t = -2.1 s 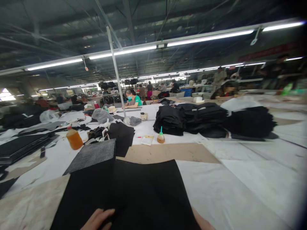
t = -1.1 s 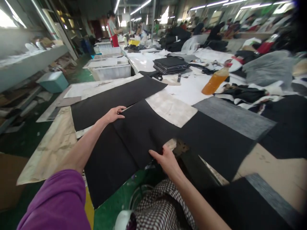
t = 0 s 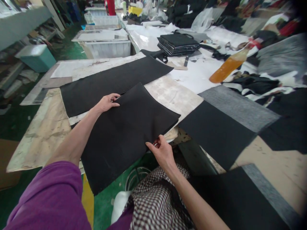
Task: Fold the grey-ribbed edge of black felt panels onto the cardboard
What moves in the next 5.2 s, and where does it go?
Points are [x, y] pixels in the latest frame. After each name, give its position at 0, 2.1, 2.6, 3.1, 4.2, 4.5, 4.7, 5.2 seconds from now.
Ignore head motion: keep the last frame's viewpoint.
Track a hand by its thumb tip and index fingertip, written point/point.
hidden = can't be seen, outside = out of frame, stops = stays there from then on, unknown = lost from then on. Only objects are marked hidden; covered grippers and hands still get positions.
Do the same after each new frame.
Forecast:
black felt panel: [130, 130] [268, 170] hidden hidden hidden hidden hidden hidden
black felt panel: [233, 201] [233, 201] [212, 206] [214, 209] [219, 202] [218, 209] [212, 205] [208, 202]
right hand: [148, 142]/[156, 144] outside outside outside outside outside outside outside

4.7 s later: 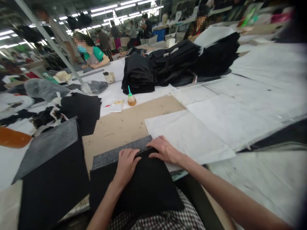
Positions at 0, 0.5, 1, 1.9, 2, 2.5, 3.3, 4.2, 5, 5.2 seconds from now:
black felt panel: [136, 183] [137, 183] [137, 183] [134, 186] [135, 186] [135, 186] [134, 186] [132, 187] [131, 186] [129, 188]
left hand: [140, 158]/[141, 152] [138, 155]/[142, 152] [138, 156]/[144, 154] [138, 158]/[142, 155] [137, 158]/[142, 154] [137, 158]/[143, 154] [138, 159]/[143, 155] [137, 160]/[141, 156] [118, 167]/[125, 163] [118, 168]/[124, 163]
right hand: [150, 156]/[148, 149] [154, 148]/[151, 149] [155, 150]/[152, 151] [155, 157]/[147, 150] [157, 154]/[150, 148] [156, 149]/[152, 151] [160, 152]/[154, 151] [147, 159]/[142, 156] [144, 163]/[136, 156] [137, 164]/[131, 158]

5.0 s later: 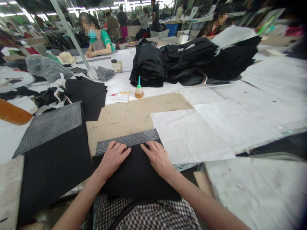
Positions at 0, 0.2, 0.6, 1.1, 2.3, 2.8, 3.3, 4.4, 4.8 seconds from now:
black felt panel: [135, 171] [134, 172] [131, 174] [128, 174] hidden hidden [134, 152] [126, 176] [125, 175]
left hand: [124, 153]/[131, 149] [124, 153]/[130, 149] [108, 155]/[115, 151] [104, 158]/[112, 151] unknown
right hand: [150, 151]/[142, 145] [144, 151]/[137, 146] [134, 156]/[125, 149] [130, 156]/[121, 149] unknown

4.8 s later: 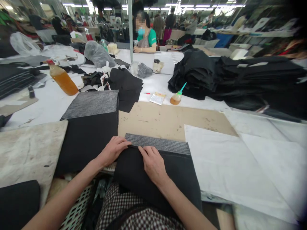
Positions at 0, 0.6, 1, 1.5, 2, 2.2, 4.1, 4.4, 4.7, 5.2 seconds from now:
black felt panel: [156, 179] [155, 178] [157, 179] [157, 179] [160, 182] [163, 182] [168, 176] [174, 181] [172, 180] [174, 183]
left hand: [127, 148]/[132, 144] [124, 150]/[130, 147] [123, 148]/[128, 144] [121, 150]/[126, 147] [119, 150]/[124, 148] [128, 154]/[132, 149] [137, 156]/[134, 152] [152, 156]/[150, 146] [175, 158]/[178, 152] [177, 157]/[178, 155]
right hand: [144, 155]/[139, 147] [143, 155]/[136, 147] [134, 154]/[129, 145] [133, 155]/[127, 146] [135, 156]/[129, 147] [138, 157]/[133, 150] outside [180, 183]/[177, 171] [184, 184]/[178, 173] [188, 192]/[181, 182]

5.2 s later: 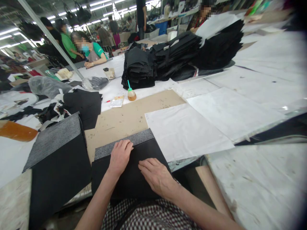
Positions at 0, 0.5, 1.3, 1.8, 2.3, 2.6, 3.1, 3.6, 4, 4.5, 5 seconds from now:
black felt panel: [132, 171] [131, 169] [134, 174] [132, 178] [133, 209] [137, 195] [135, 190] [136, 192] [133, 189] [138, 178] [138, 180]
left hand: [132, 148]/[133, 146] [125, 146]/[125, 141] [127, 158]/[125, 151] [126, 159]/[122, 146] [69, 214]/[75, 195] [105, 176]/[104, 165] [119, 177]/[122, 162] [107, 202]/[117, 196] [120, 171]/[123, 165] [141, 152]/[142, 149] [129, 158]/[130, 153]
right hand: [144, 172]/[137, 168] [145, 170]/[139, 168] [152, 146]/[151, 138] [149, 154]/[145, 154] [170, 173]/[171, 169] [155, 153]/[152, 147] [145, 183]/[139, 167] [158, 174]/[138, 167] [138, 168]/[133, 165] [151, 160]/[145, 155] [150, 160]/[146, 157]

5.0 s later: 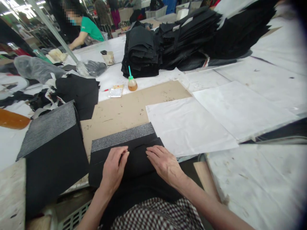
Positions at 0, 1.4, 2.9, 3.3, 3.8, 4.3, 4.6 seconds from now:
black felt panel: [136, 178] [131, 178] [132, 176] [131, 178] [130, 179] [129, 181] [128, 181]
left hand: [127, 154]/[128, 148] [131, 151]/[134, 146] [132, 154]/[137, 147] [123, 154]/[128, 149] [123, 157]/[129, 150] [117, 158]/[124, 152] [115, 161]/[123, 154]
right hand: [150, 157]/[145, 154] [149, 148]/[142, 142] [144, 153]/[138, 145] [145, 156]/[134, 147] [143, 155]/[133, 147] [135, 158]/[127, 150] [134, 159]/[125, 150]

